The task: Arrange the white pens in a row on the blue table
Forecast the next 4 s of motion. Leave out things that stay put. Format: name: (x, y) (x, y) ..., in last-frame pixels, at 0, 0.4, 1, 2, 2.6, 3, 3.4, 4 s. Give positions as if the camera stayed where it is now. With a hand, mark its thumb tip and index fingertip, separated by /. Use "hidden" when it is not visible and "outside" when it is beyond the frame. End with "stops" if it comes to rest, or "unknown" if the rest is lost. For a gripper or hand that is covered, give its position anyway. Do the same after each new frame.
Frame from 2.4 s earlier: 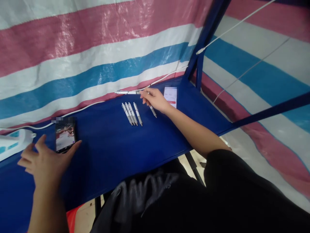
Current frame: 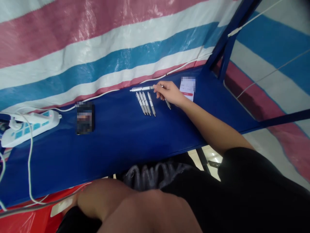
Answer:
white pen with grey grip: (144, 89) (145, 88) (145, 87) (147, 99) (144, 101) (141, 101) stops
right hand: (152, 84)/(156, 92) (152, 83)/(156, 91) (151, 82)/(156, 91) (147, 88)/(155, 101) (150, 93)/(156, 99) (153, 79)/(157, 82) (158, 71)/(162, 79) (156, 73)/(161, 80)

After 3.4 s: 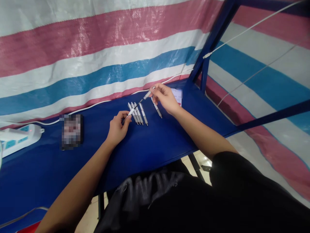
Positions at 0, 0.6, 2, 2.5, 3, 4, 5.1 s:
white pen with grey grip: (132, 112) (133, 111) (134, 116) (135, 115) (134, 115) (152, 121) (154, 103)
left hand: (130, 117)/(130, 115) (130, 117)/(130, 115) (133, 118)/(131, 117) (133, 118)/(132, 116) (132, 118)/(132, 117) (152, 123)/(149, 121) (144, 116)/(144, 110)
right hand: (148, 86)/(152, 92) (146, 88)/(151, 93) (139, 109)/(148, 114) (141, 108)/(147, 110) (140, 111)/(146, 112) (151, 126)/(146, 119) (149, 98)/(141, 92)

